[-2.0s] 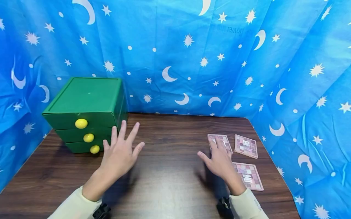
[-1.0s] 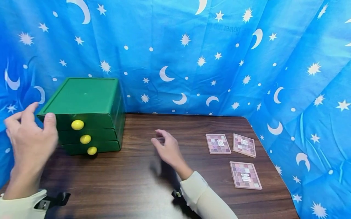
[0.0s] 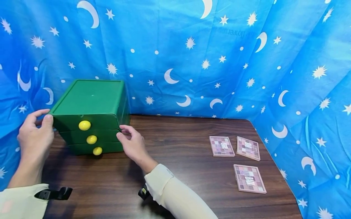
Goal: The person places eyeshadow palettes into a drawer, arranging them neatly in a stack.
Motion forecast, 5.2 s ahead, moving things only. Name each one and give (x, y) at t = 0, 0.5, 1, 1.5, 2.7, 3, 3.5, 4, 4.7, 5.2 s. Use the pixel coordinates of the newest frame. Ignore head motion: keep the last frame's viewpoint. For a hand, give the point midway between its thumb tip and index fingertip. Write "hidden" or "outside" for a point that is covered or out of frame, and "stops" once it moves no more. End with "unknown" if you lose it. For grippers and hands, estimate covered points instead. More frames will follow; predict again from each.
green three-drawer cabinet: (91, 111) (92, 111) (103, 112) (118, 114) (162, 116) (168, 116) (175, 116) stops
green drawer with yellow knob: (85, 122) (87, 122) (99, 124) (116, 126) (163, 127) (168, 127) (175, 127) (175, 126) (175, 126) (175, 129)
left hand: (45, 112) (48, 113) (60, 114) (78, 115) (129, 116) (135, 116) (142, 115) stops
right hand: (112, 129) (113, 129) (124, 129) (140, 131) (180, 133) (185, 133) (192, 133) (186, 130) (167, 128) (167, 133)

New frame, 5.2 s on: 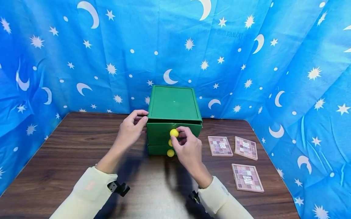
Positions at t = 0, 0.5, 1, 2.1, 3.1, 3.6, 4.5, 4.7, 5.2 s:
green drawer with yellow knob: (174, 129) (175, 138) (175, 149) (174, 151) stops
pink eyeshadow palette: (247, 178) (247, 178) (247, 178) (247, 178) (246, 177) (241, 163) (194, 135) (186, 136) (179, 146)
right hand: (167, 132) (168, 146) (168, 163) (224, 151) (232, 170) (228, 155) (183, 138) (175, 140) (182, 134)

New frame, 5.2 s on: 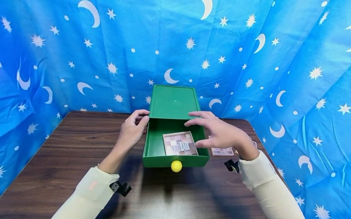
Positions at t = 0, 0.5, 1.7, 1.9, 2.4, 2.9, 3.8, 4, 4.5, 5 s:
pink eyeshadow palette: (222, 150) (222, 150) (219, 145) (219, 145) (219, 145) (219, 141) (219, 122) (214, 123) (192, 132) (182, 137)
right hand: (183, 134) (203, 122) (211, 139) (210, 142) (209, 142) (211, 138) (210, 121) (205, 122) (184, 135) (175, 138)

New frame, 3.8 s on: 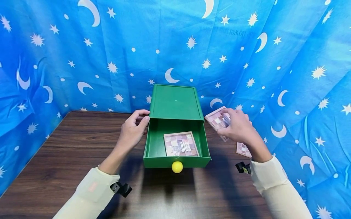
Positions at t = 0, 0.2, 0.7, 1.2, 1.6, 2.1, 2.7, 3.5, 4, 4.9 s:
pink eyeshadow palette: (220, 122) (215, 123) (193, 132) (183, 137) (184, 146) stops
pink eyeshadow palette: (244, 150) (244, 150) (244, 150) (244, 150) (244, 150) (244, 150) (244, 150) (245, 144) (245, 145) (237, 135)
right hand: (211, 121) (206, 123) (185, 135) (176, 138) (185, 130) (214, 123) (230, 135) (235, 146) (235, 146) (228, 135)

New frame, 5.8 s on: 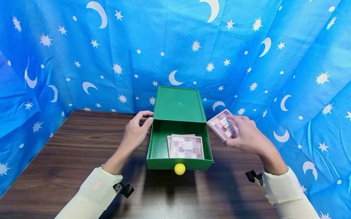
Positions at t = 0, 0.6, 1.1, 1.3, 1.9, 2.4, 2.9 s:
pink eyeshadow palette: (224, 126) (201, 134) (187, 142) stops
right hand: (217, 128) (195, 135) (188, 135) (192, 133) (190, 150) (175, 168) (173, 166)

